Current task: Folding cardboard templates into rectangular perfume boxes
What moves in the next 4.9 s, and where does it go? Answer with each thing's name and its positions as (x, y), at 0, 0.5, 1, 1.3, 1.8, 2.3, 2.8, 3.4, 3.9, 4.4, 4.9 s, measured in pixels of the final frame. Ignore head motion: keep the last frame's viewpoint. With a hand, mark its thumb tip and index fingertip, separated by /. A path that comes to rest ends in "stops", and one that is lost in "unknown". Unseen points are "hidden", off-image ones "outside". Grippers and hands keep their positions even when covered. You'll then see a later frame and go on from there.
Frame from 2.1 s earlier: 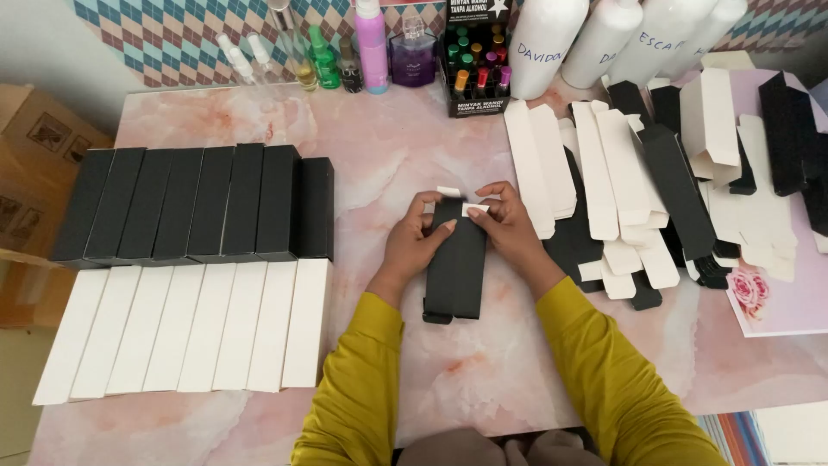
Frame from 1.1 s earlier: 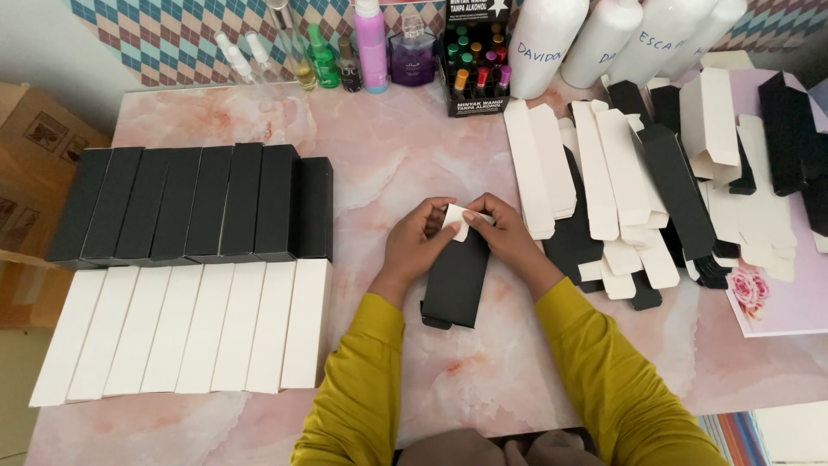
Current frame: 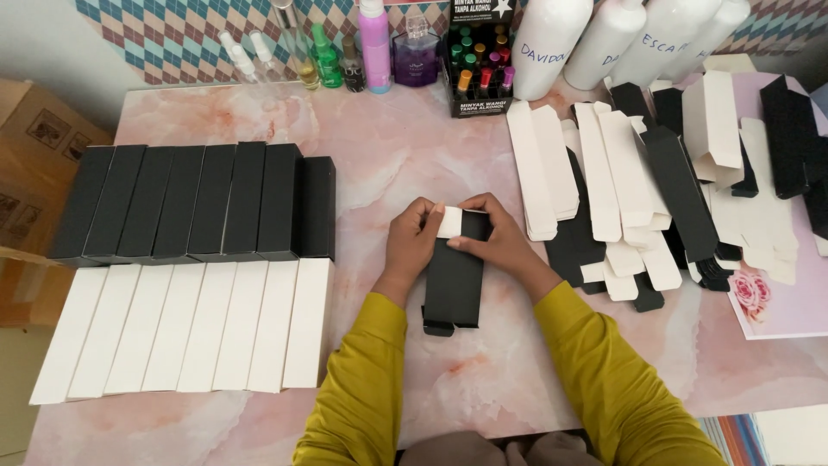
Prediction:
black cardboard perfume box: (454, 269) (458, 261) (459, 224) (462, 231) (472, 221) (511, 183) (470, 177) (472, 226) (447, 231) (449, 241) (465, 227)
left hand: (438, 205)/(440, 222) (449, 213)/(449, 204) (456, 213)/(451, 196) (457, 217)/(457, 209) (452, 218)/(461, 216) (448, 236)/(447, 202) (439, 224)/(440, 208) (407, 200)/(439, 195) (436, 200)/(443, 197) (442, 214)/(445, 213) (457, 229)/(451, 228)
right hand: (451, 243)/(463, 205) (469, 222)/(477, 197) (487, 201)/(483, 198) (480, 214)/(477, 198) (488, 204)/(480, 197) (541, 178)/(517, 181) (493, 195)/(532, 169) (468, 235)/(486, 192) (471, 217)/(453, 196) (455, 220)/(465, 212) (496, 196)/(497, 204)

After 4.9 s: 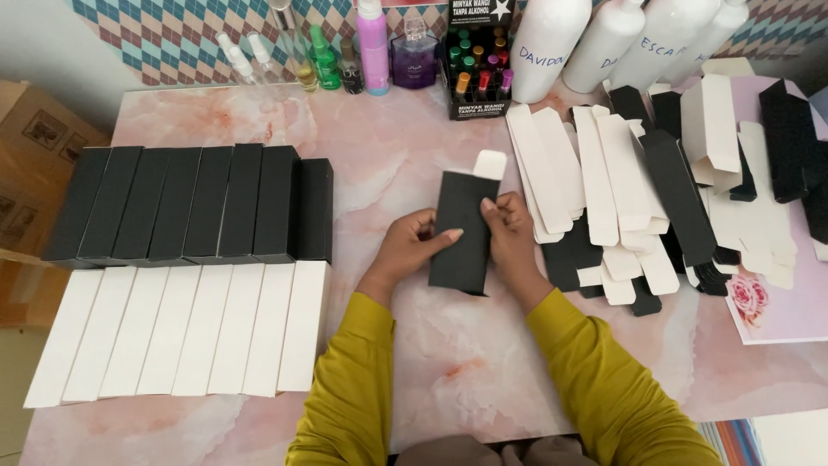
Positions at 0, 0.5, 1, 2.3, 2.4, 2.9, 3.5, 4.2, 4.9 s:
black cardboard perfume box: (463, 230) (461, 196) (445, 181) (449, 259) (448, 262) (450, 262) (453, 259) (453, 259) (453, 228)
left hand: (454, 233)/(448, 231) (452, 229)/(450, 220) (449, 216)/(442, 204) (454, 228)/(447, 200) (454, 222)/(447, 200) (450, 219)/(445, 219) (450, 216)/(451, 214) (451, 218)/(449, 214) (440, 209)/(429, 184)
right hand: (494, 199)/(495, 208) (482, 207)/(480, 211) (462, 220)/(470, 220) (468, 207)/(463, 200) (468, 209)/(468, 212) (470, 211)/(468, 210) (473, 206)/(472, 205) (471, 212)/(474, 218) (491, 199)/(486, 185)

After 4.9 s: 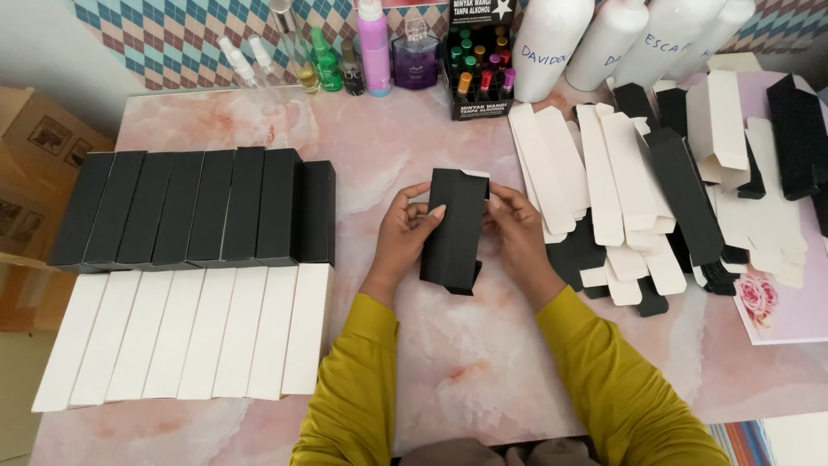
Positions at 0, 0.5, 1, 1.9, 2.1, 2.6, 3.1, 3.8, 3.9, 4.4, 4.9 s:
black cardboard perfume box: (454, 229) (459, 235) (450, 215) (463, 201) (451, 203) (455, 198) (446, 229) (447, 252) (447, 251) (449, 255) (451, 261)
left hand: (441, 210)/(430, 185) (450, 219)/(448, 199) (442, 208)/(423, 176) (470, 240)/(449, 197) (463, 230)/(448, 194) (458, 217)/(448, 193) (440, 206)/(437, 205) (446, 210)/(444, 204) (448, 212)/(442, 197) (456, 216)/(444, 186) (450, 218)/(428, 177)
right hand: (492, 199)/(488, 186) (464, 225)/(480, 187) (477, 213)/(465, 204) (463, 224)/(488, 197) (456, 226)/(475, 195) (465, 222)/(479, 210) (469, 218)/(475, 226) (466, 219)/(470, 228) (466, 219)/(470, 226) (466, 225)/(472, 195) (477, 212)/(484, 209)

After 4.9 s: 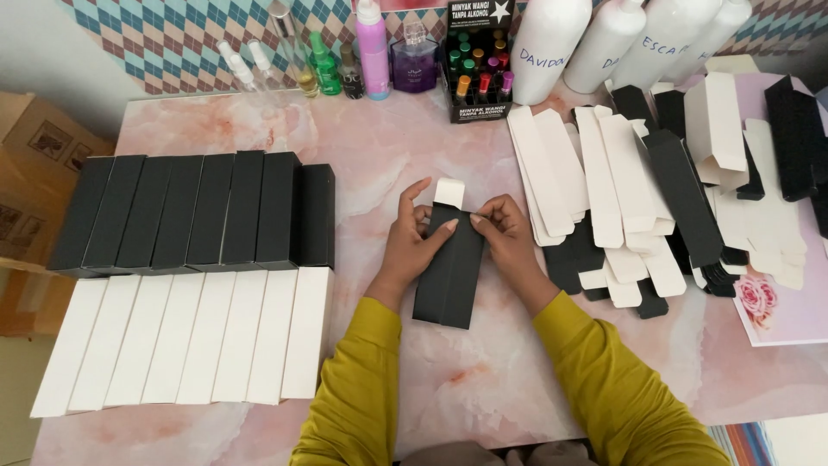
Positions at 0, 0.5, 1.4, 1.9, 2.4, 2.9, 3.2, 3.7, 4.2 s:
black cardboard perfume box: (450, 264) (448, 266) (451, 267) (460, 239) (482, 189) (468, 193) (490, 196) (509, 190) (498, 192)
left hand: (449, 222)/(426, 181) (447, 217)/(441, 214) (451, 221)/(442, 197) (418, 198)/(427, 185) (398, 196)/(401, 176) (408, 200)/(426, 211) (438, 212)/(436, 208) (464, 231)/(454, 216) (467, 242)/(459, 227)
right hand: (476, 215)/(483, 212) (466, 224)/(475, 213) (483, 209)/(480, 204) (497, 198)/(500, 206) (530, 191)/(528, 199) (517, 190)/(520, 198) (499, 191)/(502, 178) (485, 211)/(490, 194) (473, 219)/(477, 199)

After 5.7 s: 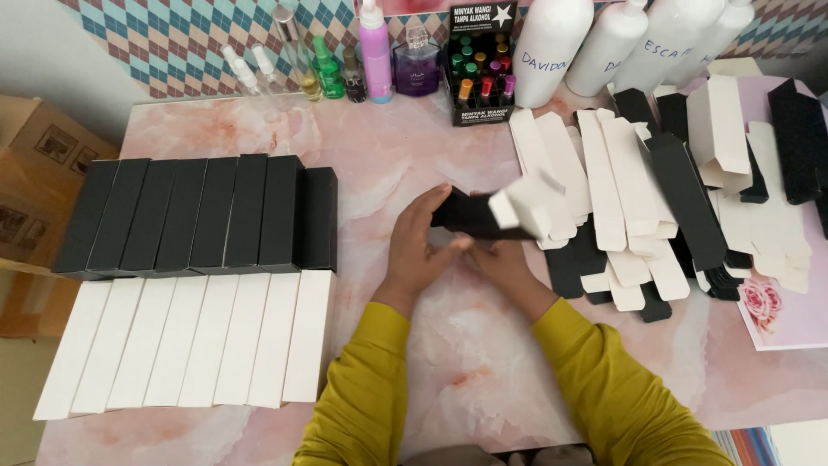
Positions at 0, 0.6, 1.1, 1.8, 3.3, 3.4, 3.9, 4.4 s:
black cardboard perfume box: (488, 214) (442, 220) (455, 219) (469, 233) (409, 215) (395, 210) (483, 195) (458, 247)
left hand: (473, 238)/(449, 186) (450, 227)/(419, 193) (456, 234)/(441, 209) (477, 257)/(466, 216) (369, 207)/(348, 197) (347, 206)/(336, 204) (441, 207)/(421, 194) (447, 214)/(434, 185)
right hand: (449, 237)/(466, 203) (466, 242)/(468, 199) (468, 240)/(490, 198) (492, 251)/(487, 211) (509, 210)/(513, 178) (497, 214)/(497, 192) (495, 209)/(512, 190) (470, 229)/(465, 199)

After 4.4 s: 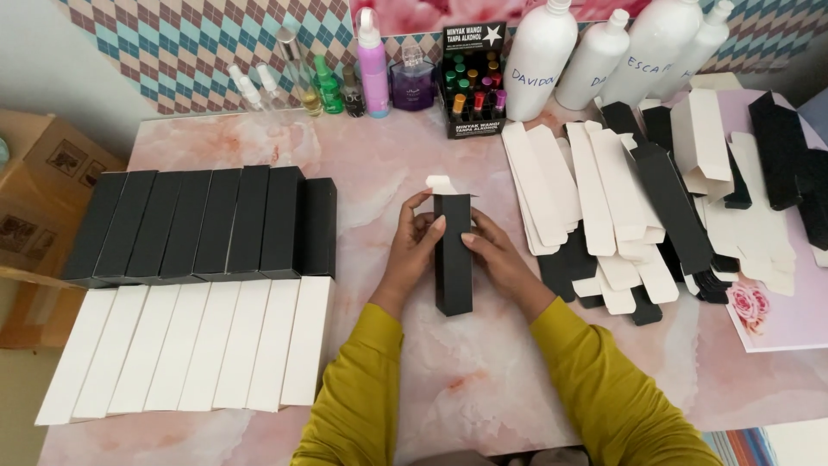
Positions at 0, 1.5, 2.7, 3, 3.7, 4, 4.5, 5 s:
black cardboard perfume box: (453, 251) (471, 249) (465, 247) (462, 244) (457, 259) (459, 259) (458, 256) (456, 250)
left hand: (441, 219)/(429, 192) (464, 274)/(466, 233) (469, 266)/(463, 251) (460, 255)/(458, 244) (438, 222)/(438, 200) (435, 220)/(440, 199) (475, 318)/(470, 245) (473, 313)/(440, 245)
right hand: (464, 234)/(459, 205) (482, 266)/(486, 241) (483, 259)/(474, 249) (472, 260)/(468, 241) (441, 280)/(460, 198) (445, 252)/(463, 199) (465, 203)/(455, 198) (445, 266)/(454, 194)

